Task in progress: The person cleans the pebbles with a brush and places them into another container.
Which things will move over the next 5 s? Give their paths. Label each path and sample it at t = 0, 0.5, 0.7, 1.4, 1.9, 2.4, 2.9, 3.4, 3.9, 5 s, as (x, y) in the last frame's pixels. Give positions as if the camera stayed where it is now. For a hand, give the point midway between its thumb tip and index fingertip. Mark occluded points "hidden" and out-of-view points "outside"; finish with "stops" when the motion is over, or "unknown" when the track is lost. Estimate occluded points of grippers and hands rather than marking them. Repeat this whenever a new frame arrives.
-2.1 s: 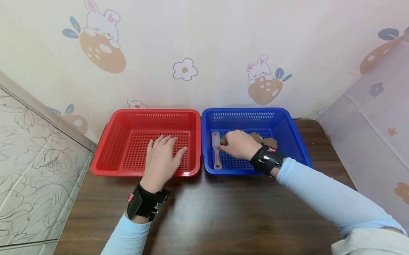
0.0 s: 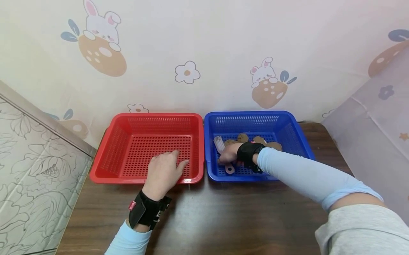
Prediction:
pink scrub brush: (223, 152) (227, 148) (229, 147) (249, 138) (266, 127) (272, 122) (271, 128) (273, 129) (269, 130) (270, 137)
muddy brown pebble: (230, 143) (230, 143) (230, 143) (230, 143) (230, 143) (230, 143) (233, 146) hidden hidden (238, 149)
left hand: (189, 162) (190, 159) (191, 160) (198, 155) (224, 142) (245, 140) (250, 137) (251, 149) (244, 150) (248, 147)
right hand: (230, 163) (239, 157) (240, 155) (263, 145) (277, 137) (284, 132) (281, 137) (281, 138) (278, 137) (278, 147)

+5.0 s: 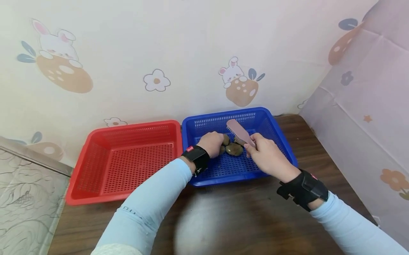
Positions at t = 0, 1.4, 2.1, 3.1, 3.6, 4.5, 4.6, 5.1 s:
pink scrub brush: (243, 135) (224, 150) (227, 145) (221, 146) (224, 143) (225, 144) stops
muddy brown pebble: (221, 149) (202, 150) (204, 148) (199, 148) (202, 148) (202, 149) (202, 149) (200, 145)
left hand: (228, 147) (208, 145) (210, 145) (205, 146) (206, 147) (207, 147) (206, 147) (204, 144)
right hand: (253, 144) (235, 156) (236, 152) (232, 153) (234, 151) (236, 152) stops

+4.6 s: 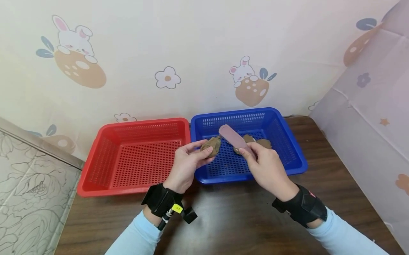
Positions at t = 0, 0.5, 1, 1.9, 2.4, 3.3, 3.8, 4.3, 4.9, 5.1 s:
pink scrub brush: (238, 142) (238, 143) (234, 143) (230, 147) (231, 145) (234, 143) (229, 149) (228, 146) (229, 148) (231, 143)
right hand: (247, 150) (247, 151) (245, 152) (241, 155) (242, 152) (245, 152) (242, 157) (240, 154) stops

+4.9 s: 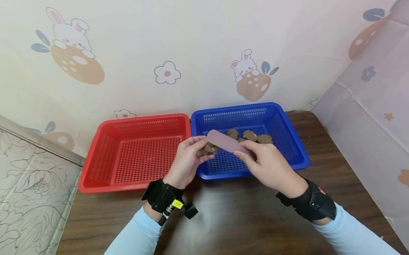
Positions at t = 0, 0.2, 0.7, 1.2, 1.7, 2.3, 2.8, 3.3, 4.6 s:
pink scrub brush: (230, 145) (233, 139) (231, 139) (234, 137) (230, 143) (225, 144) (228, 141) (230, 140) (233, 138)

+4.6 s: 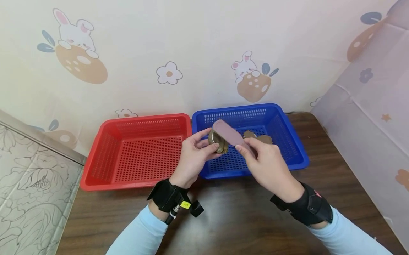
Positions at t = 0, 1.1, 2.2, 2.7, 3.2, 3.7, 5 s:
muddy brown pebble: (218, 142) (215, 141) (208, 134) (210, 133) (215, 136) (218, 139) (213, 136)
left hand: (222, 136) (220, 135) (213, 132) (216, 132) (221, 131) stops

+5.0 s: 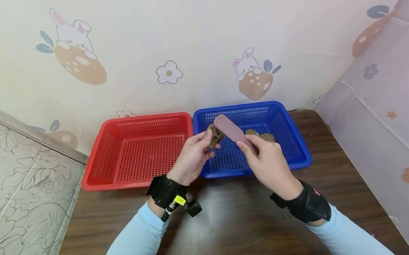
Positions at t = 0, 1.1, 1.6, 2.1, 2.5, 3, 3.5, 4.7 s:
muddy brown pebble: (214, 136) (213, 138) (211, 138) (214, 137) (211, 139) (213, 142) (215, 146) (209, 135)
left hand: (222, 131) (218, 133) (215, 135) (216, 133) (214, 133) (217, 137) (221, 139) (213, 132)

